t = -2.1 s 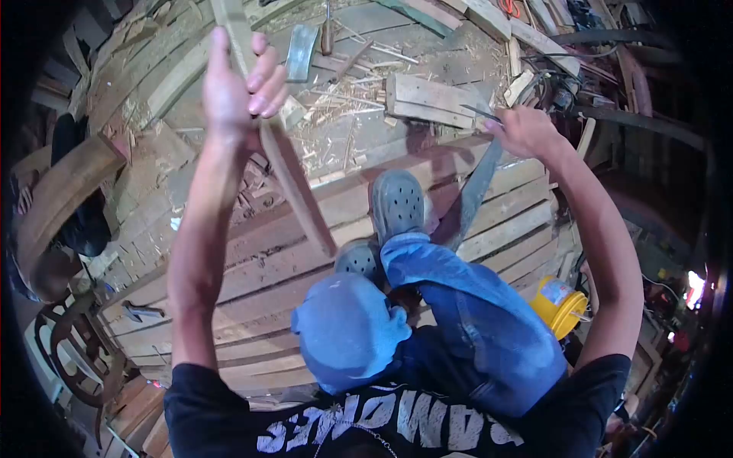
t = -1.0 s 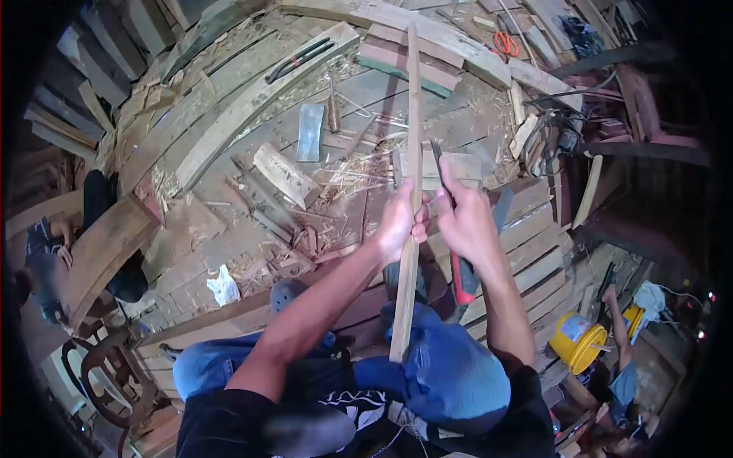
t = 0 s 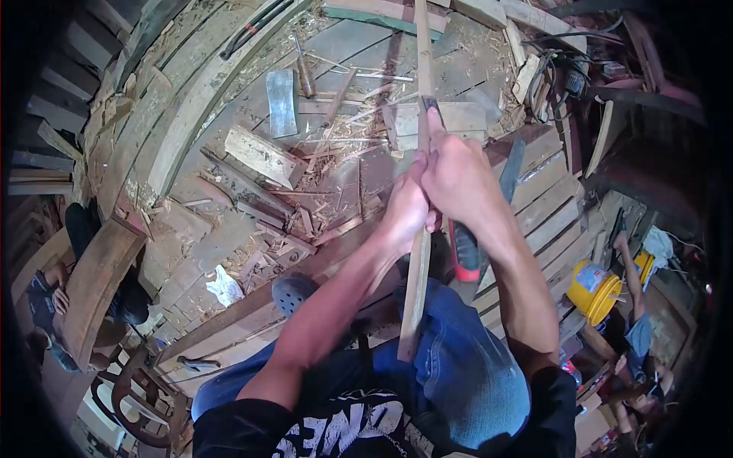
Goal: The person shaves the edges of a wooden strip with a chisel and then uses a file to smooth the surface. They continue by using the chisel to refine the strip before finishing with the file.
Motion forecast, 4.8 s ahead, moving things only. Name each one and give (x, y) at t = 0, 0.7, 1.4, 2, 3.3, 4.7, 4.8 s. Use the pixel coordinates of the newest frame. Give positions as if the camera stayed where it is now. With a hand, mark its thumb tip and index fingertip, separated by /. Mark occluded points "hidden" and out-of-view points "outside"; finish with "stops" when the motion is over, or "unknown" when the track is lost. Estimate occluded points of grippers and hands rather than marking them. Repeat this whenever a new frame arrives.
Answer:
long wooden strip: (424, 149) (427, 140) (424, 201) (414, 203) (417, 198) (422, 190) (421, 191)
file with red and black handle: (451, 192) (455, 184) (446, 239) (440, 195) (450, 202) (446, 143) (450, 149)
left hand: (415, 150)/(441, 183) (420, 157)/(441, 190) (418, 213)/(436, 240) (409, 211)/(429, 237) (413, 205)/(430, 236) (417, 206)/(436, 234) (417, 204)/(435, 234)
right hand: (432, 158)/(437, 139) (432, 151)/(441, 140) (429, 217)/(437, 193) (427, 162)/(427, 144) (427, 160)/(429, 148) (422, 112)/(427, 100) (421, 111)/(426, 99)

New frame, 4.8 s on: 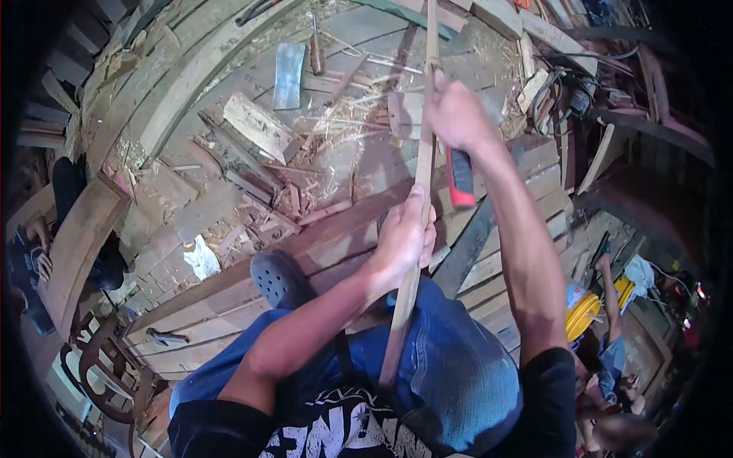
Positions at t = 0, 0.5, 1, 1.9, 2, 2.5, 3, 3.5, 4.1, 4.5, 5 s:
long wooden strip: (424, 172) (422, 172) (429, 165) (427, 151) (427, 154) (423, 166) (420, 165) (422, 161) (424, 150) stops
file with red and black handle: (455, 137) (456, 133) (459, 118) (464, 144) (464, 156) (453, 161) (449, 136) (457, 116) (452, 84) stops
right hand: (433, 96)/(438, 86) (435, 95)/(439, 84) (440, 87)/(443, 79) (449, 104)/(446, 82) (452, 116)/(447, 91) (439, 114)/(436, 94) (437, 98)/(437, 82) (436, 80)/(439, 73) (433, 52)/(437, 51) (435, 45)/(439, 51) (435, 38)/(436, 50)

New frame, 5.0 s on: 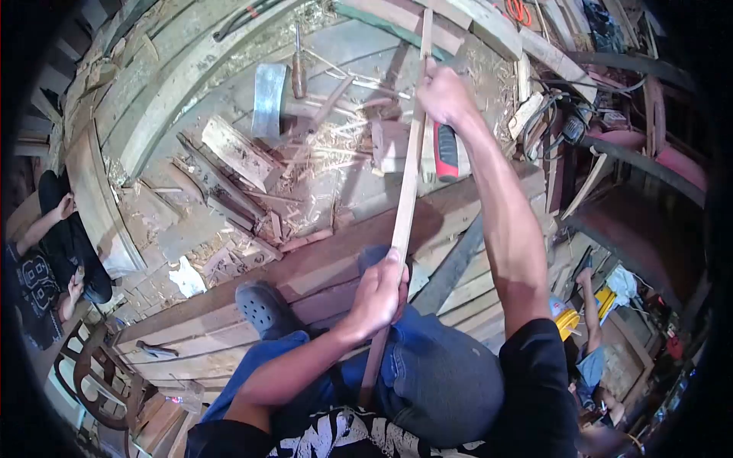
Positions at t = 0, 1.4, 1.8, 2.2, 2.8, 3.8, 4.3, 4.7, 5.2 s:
long wooden strip: (407, 204) (412, 185) (413, 180) (414, 171) (415, 168) (415, 161) (414, 167) (403, 186) (398, 239)
file with red and black handle: (442, 121) (445, 100) (445, 76) (448, 67) (445, 56) (447, 52) (444, 52) (460, 120) (434, 244)
right hand: (428, 74)/(428, 85) (424, 58)/(430, 55) (430, 46)/(431, 45) (428, 38)/(431, 42) (428, 28)/(432, 31) (425, 15)/(430, 16) (432, 24)/(438, 18) (448, 99)/(454, 87) (424, 220)/(431, 182)

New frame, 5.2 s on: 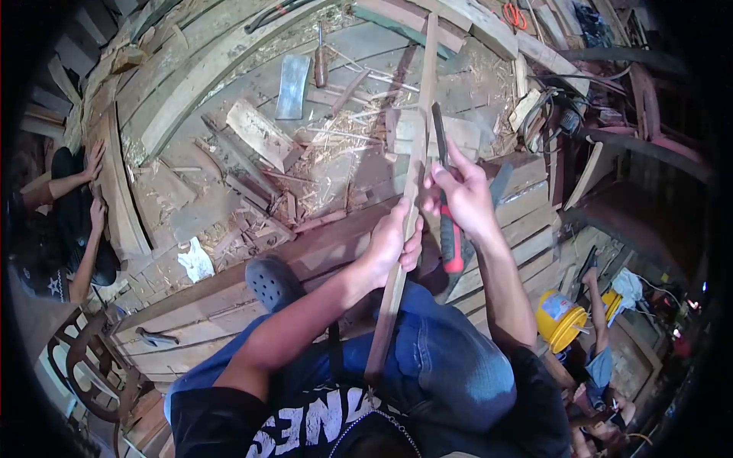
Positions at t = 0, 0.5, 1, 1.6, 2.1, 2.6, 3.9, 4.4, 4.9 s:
file with red and black handle: (447, 191) (447, 247) (441, 228) (443, 232) (439, 231) (443, 210) (444, 191) (440, 203) (440, 192)
right hand: (437, 166)/(442, 139) (443, 226)/(445, 188) (434, 206)/(438, 182) (437, 207)/(442, 171) (426, 205)/(441, 168) (435, 190)/(438, 152) (434, 158)/(433, 129) (435, 172)/(438, 141) (429, 167)/(440, 136)

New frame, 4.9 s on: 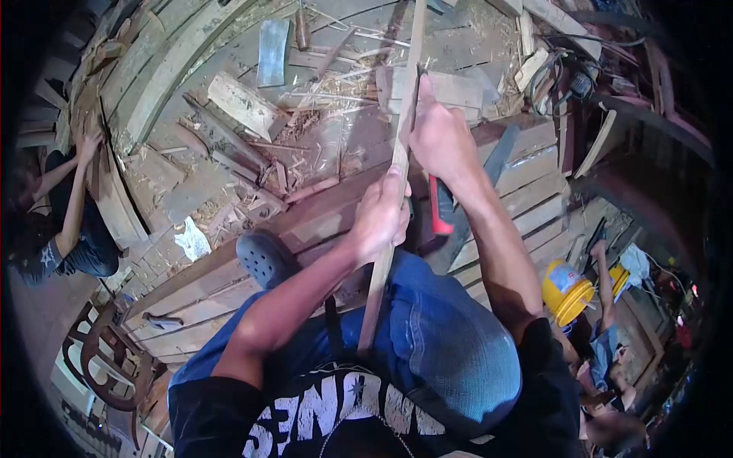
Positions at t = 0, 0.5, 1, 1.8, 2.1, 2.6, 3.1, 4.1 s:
long wooden strip: (401, 152) (399, 152) (401, 146) (399, 148) (401, 147) (400, 148) (402, 141) (409, 132)
file with red and black handle: (434, 156) (434, 138) (437, 141) (442, 134) (435, 120) (441, 122) (447, 97) (449, 72)
right hand: (420, 128)/(432, 92) (419, 107)/(428, 78) (423, 100)/(429, 73) (419, 88)/(426, 70) (419, 80)/(425, 60) (422, 73)/(424, 63) (427, 51)/(430, 45) (427, 31)/(432, 21)

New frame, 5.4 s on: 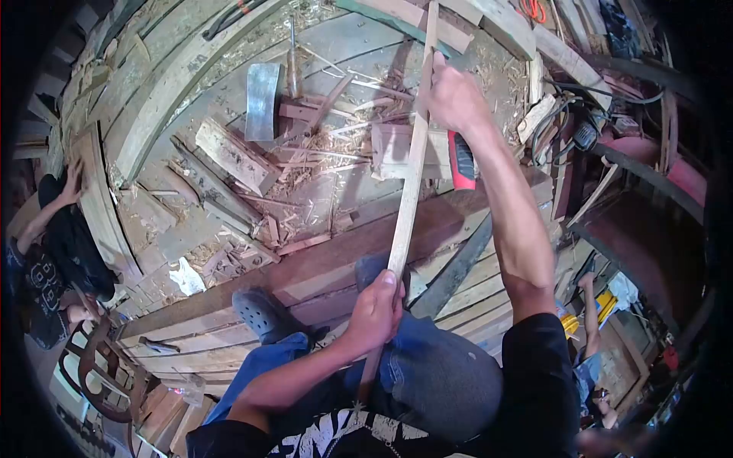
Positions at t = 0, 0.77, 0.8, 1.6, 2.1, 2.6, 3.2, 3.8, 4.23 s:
long wooden strip: (409, 204) (413, 183) (414, 184) (411, 191) (399, 224) (396, 238) (397, 234) (393, 225) (396, 223)
file with red and black handle: (456, 124) (459, 88) (465, 90) (451, 119) (443, 176) (436, 126) (456, 90) (446, 70) (448, 77)
right hand: (434, 76)/(440, 67) (435, 51)/(442, 48) (435, 52)/(442, 50) (439, 95)/(442, 77) (437, 195)/(438, 151) (435, 138)/(449, 112) (450, 104)/(453, 128) (433, 84)/(439, 100) (433, 90)/(437, 107)

